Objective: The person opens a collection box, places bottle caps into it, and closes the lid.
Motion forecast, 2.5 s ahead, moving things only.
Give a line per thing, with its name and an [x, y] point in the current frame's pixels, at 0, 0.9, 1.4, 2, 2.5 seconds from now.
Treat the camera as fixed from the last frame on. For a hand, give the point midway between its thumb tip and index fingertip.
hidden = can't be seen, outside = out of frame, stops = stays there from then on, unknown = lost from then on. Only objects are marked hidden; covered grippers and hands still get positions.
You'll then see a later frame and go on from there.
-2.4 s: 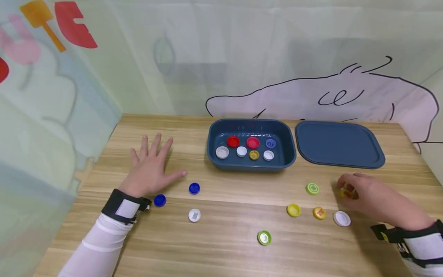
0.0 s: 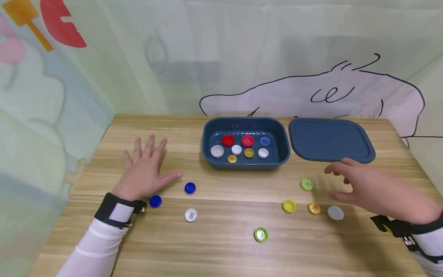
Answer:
white bottle cap: [336, 213] [338, 209] [320, 156] [262, 126] [255, 135]
right hand: [329, 185] [336, 210] [319, 161] [262, 130] [270, 129]

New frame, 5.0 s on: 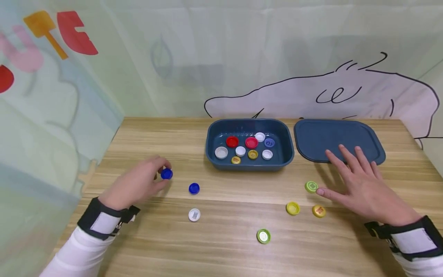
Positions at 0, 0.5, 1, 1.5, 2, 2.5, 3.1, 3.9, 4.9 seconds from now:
dark blue bottle cap: [166, 174] [211, 135] [224, 134] [222, 138] stops
white bottle cap with printed code: [195, 215] [195, 215] [195, 215] [195, 215] [195, 215] [195, 213] [202, 195] [239, 136] [241, 133]
left hand: [176, 176] [219, 138] [228, 130] [213, 133] [205, 194] [206, 217] [214, 198] [248, 140] [213, 131]

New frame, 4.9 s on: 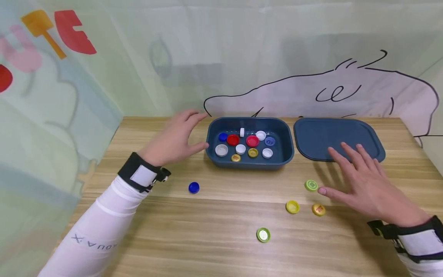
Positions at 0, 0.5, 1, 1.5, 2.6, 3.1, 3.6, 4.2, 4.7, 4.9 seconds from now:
gold bottle cap with red print: [318, 209] [318, 209] [319, 210] [319, 207] [270, 135] [262, 144] stops
green patterned bottle cap: [311, 185] [311, 185] [311, 185] [311, 185] [311, 185] [311, 185] [311, 185] [311, 185] [311, 181] [311, 168]
left hand: [213, 130] [187, 150] [191, 163] unknown
right hand: [330, 169] [325, 192] [317, 211] [319, 210] [271, 139] [271, 137] [302, 151] [313, 187] [312, 186] [312, 173]

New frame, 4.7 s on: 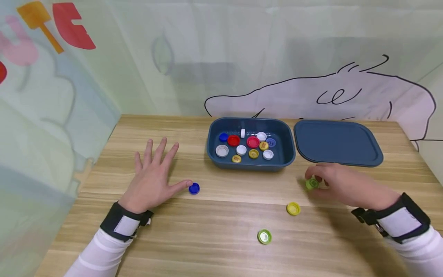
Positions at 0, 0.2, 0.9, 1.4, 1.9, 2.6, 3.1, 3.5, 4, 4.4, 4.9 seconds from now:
green patterned bottle cap: [312, 183] [312, 170] [285, 139] [277, 151] stops
yellow bottle cap: [293, 209] [293, 209] [293, 209] [293, 209] [293, 209] [294, 209] [295, 208] [293, 184] [266, 148] [251, 148] [247, 159]
right hand: [313, 187] [313, 175] [288, 143] [295, 146] [296, 184] [292, 211] [293, 211] [293, 191] [266, 156] [251, 155] [254, 151]

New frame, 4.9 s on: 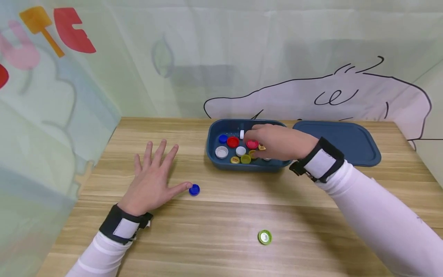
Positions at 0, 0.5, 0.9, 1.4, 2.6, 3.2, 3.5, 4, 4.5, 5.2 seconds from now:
dark blue bottle cap: [195, 189] [195, 189] [195, 189] [195, 189] [193, 182] [219, 146] [230, 143] [234, 152] stops
right hand: [253, 152] [284, 156] [314, 163] [320, 169] unknown

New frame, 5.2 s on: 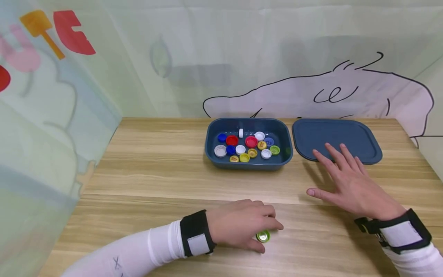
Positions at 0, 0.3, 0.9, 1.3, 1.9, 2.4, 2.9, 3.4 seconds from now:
green bottle cap with white inside: [263, 235] [263, 238] [256, 189] [241, 140] stops
left hand: [278, 240] [272, 243] [266, 194] [251, 144] [251, 137] [243, 134] [218, 138] [198, 149]

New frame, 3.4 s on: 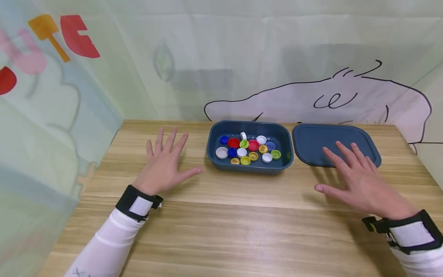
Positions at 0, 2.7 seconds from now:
dark blue box lid: [336, 145] [327, 195]
left hand: [199, 152] [215, 187]

